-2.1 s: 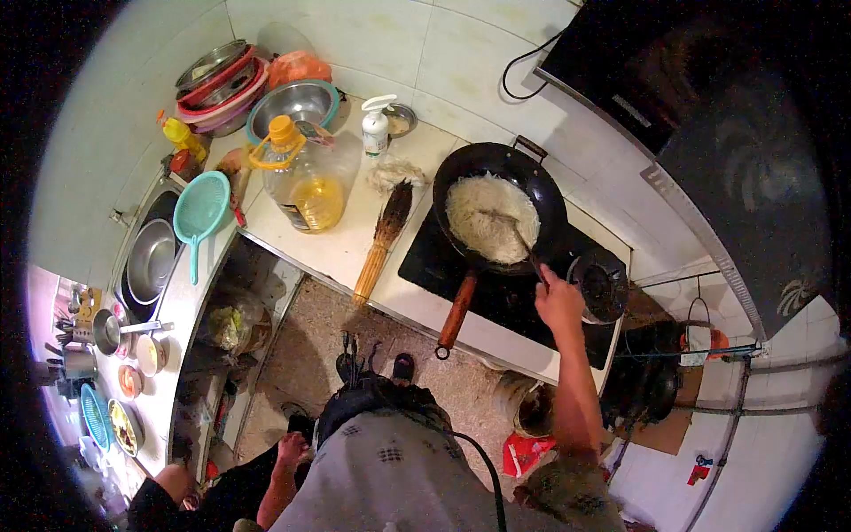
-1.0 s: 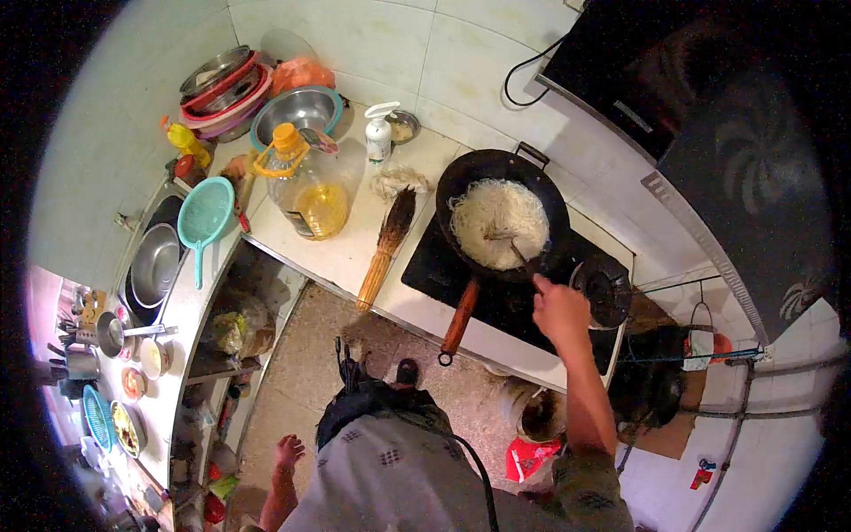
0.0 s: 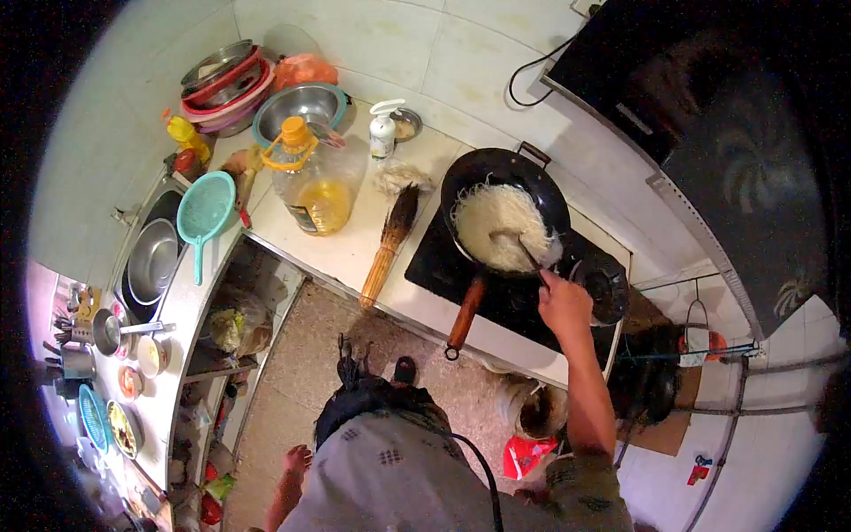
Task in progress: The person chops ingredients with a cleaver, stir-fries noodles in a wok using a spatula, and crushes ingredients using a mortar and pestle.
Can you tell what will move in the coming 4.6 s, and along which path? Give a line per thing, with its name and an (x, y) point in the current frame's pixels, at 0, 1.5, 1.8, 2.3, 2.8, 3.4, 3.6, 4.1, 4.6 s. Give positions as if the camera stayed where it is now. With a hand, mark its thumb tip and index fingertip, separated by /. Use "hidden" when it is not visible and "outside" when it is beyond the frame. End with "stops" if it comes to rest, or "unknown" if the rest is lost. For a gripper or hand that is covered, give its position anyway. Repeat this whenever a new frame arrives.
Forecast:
metal spatula: (523, 247) (519, 233) (515, 242) (505, 235) (522, 262) (512, 214) (533, 208) (549, 244) (530, 231)
left hand: (302, 446)/(304, 444) (289, 429)/(293, 428) (293, 440)/(297, 440) (289, 437)/(293, 435) (287, 438)/(291, 436) (294, 429)/(299, 428) (297, 438)/(302, 439) (301, 442)/(305, 443) (292, 427)/(295, 427)
right hand: (548, 293)/(549, 274) (541, 281)/(545, 261) (547, 290)/(548, 269) (546, 288)/(543, 265) (556, 301)/(561, 288) (534, 257)/(533, 252) (536, 246)/(546, 232) (576, 293)/(582, 273) (539, 286)/(550, 271)

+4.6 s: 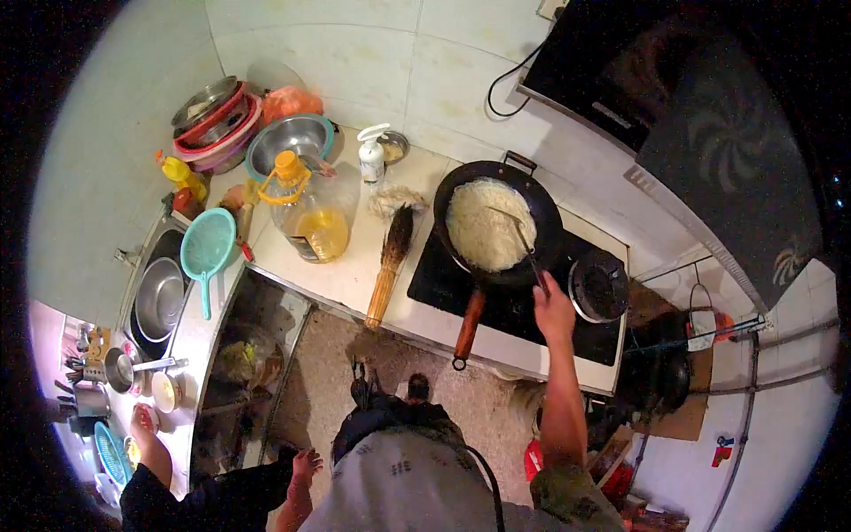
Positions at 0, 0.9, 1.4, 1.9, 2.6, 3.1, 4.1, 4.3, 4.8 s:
metal spatula: (521, 238) (519, 251) (545, 254) (546, 280) (520, 260) (526, 252) (513, 239) stops
left hand: (311, 451)/(314, 450) (315, 449)/(318, 448) (314, 453)/(318, 452) (316, 448)/(319, 447) (330, 454)/(333, 453) (327, 455)/(330, 455) (344, 508)/(348, 508) (330, 515)/(334, 513) outside
right hand: (536, 290)/(545, 275) (541, 298)/(548, 284) (571, 310)/(580, 297) (574, 315)/(578, 297) (553, 302)/(556, 283) (555, 301)/(561, 284) (485, 296)/(495, 272) (340, 353)/(339, 328) (178, 404)/(183, 397)

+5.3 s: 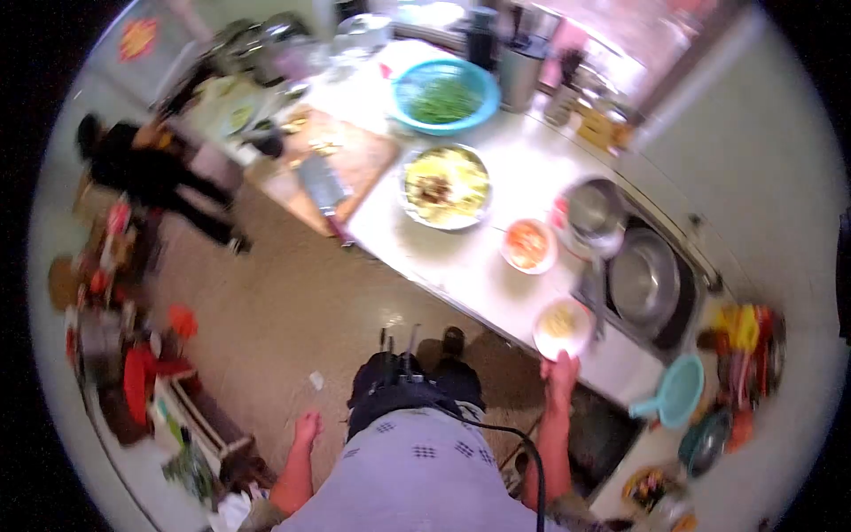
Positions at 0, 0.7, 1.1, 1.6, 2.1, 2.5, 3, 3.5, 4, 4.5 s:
small white red-rimmed bowl of garlic: (562, 329) (254, 253) (207, 223) (221, 167) (247, 135) stops
cleaver with red-brown handle: (323, 188) (323, 188) (323, 188) (323, 188) (337, 194) (327, 197) (321, 207) (307, 194) (275, 141) (225, 117)
bunch of ginger strips: hidden hidden (294, 164) (294, 164) (294, 164) (294, 164) (299, 166) (299, 165) (242, 99) (225, 105)
left hand: (317, 410)/(320, 413) (236, 277)/(248, 258) (194, 235)/(211, 230) (213, 175)/(223, 177) (238, 140)/(245, 146) (240, 176)/(244, 173) (285, 166)/(296, 154) (287, 166)/(294, 157) (227, 106)/(230, 92) (217, 107)/(217, 105)
right hand: (560, 348)/(552, 344) (269, 260)/(268, 263) (230, 209)/(246, 202) (268, 155)/(280, 153) (322, 213)/(334, 191) (303, 218)/(315, 204) (293, 226)/(290, 235) (280, 216)/(276, 225) (227, 172)/(226, 181) (205, 126)/(205, 136)

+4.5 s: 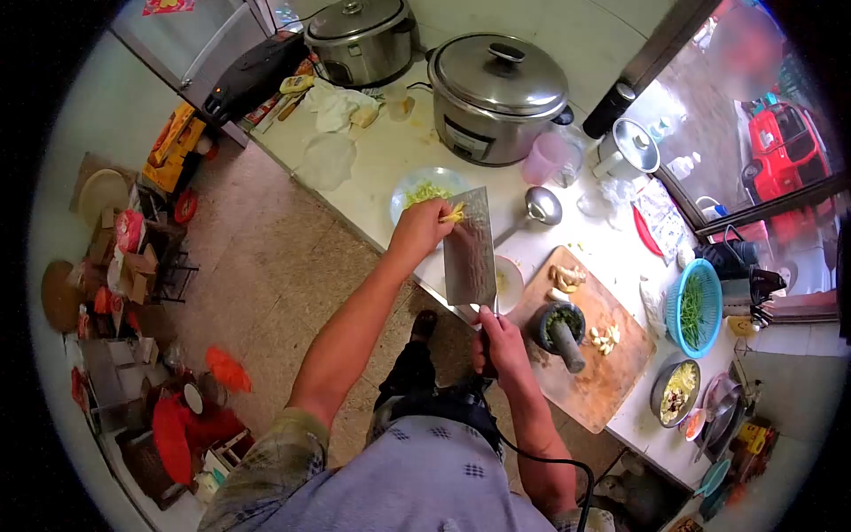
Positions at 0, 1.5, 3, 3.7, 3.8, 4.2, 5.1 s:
cleaver with red-brown handle: (469, 253) (475, 242) (521, 254) (681, 471) (679, 479) (670, 483) (680, 436)
left hand: (452, 224)/(445, 215) (416, 198)/(414, 195) (416, 189)/(420, 189) (702, 375)/(700, 369) (704, 390)/(701, 384) (693, 407)/(692, 403) (701, 418)/(707, 409)
right hand: (485, 311)/(475, 325) (472, 288)/(464, 302) (518, 321)/(498, 328) (650, 510)/(640, 502) (650, 515)/(640, 508) (648, 516)/(640, 512) (667, 484)/(655, 482)

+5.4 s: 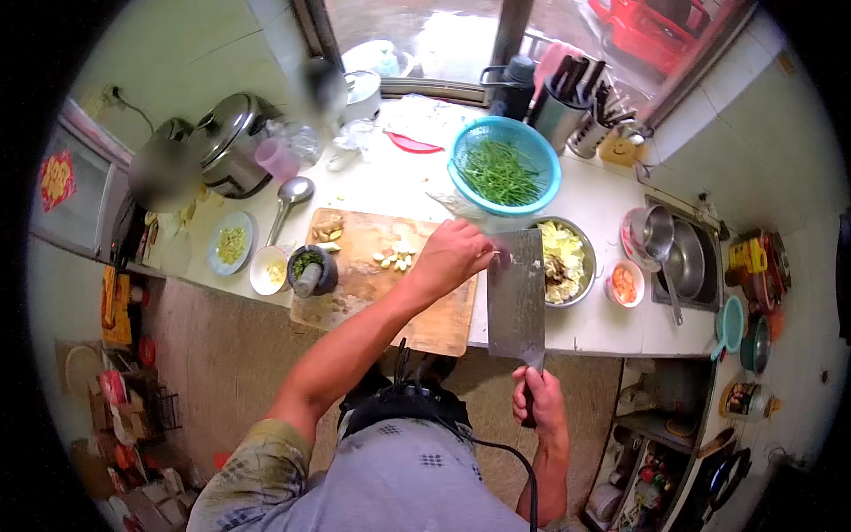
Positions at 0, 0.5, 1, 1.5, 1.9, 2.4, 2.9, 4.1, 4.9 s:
cleaver with red-brown handle: (516, 297) (448, 260) (454, 270) stops
left hand: (489, 254)/(484, 249) (228, 233)/(226, 230) (210, 263)/(202, 255) (272, 301)/(266, 291) (297, 320)/(293, 315) (280, 354)/(276, 349) (287, 295)/(299, 285) (289, 277)/(307, 268) (284, 273)/(310, 271)
right hand: (531, 368)/(517, 376) (449, 329)/(443, 338) (429, 317)/(445, 320) outside unknown

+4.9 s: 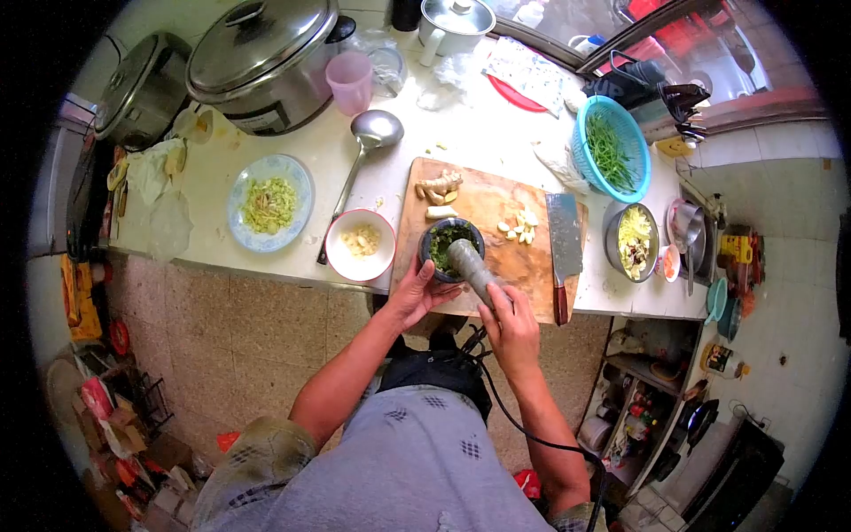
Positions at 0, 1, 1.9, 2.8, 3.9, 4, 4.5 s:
grey stone pestle: (475, 270) (488, 273) (491, 279) (514, 286) (501, 277) (504, 289) (536, 300)
left hand: (427, 261)/(441, 250) (431, 256)/(435, 245) (431, 256)/(436, 246) (430, 256)/(436, 245) (413, 244)/(448, 249) (413, 244)/(447, 248) (410, 229)/(454, 232)
right hand: (489, 306)/(495, 278) (507, 307)/(506, 275) (523, 278)/(511, 293) (527, 316)/(533, 289) (516, 305)/(518, 290) (520, 315)/(525, 297) (553, 322)/(547, 307)

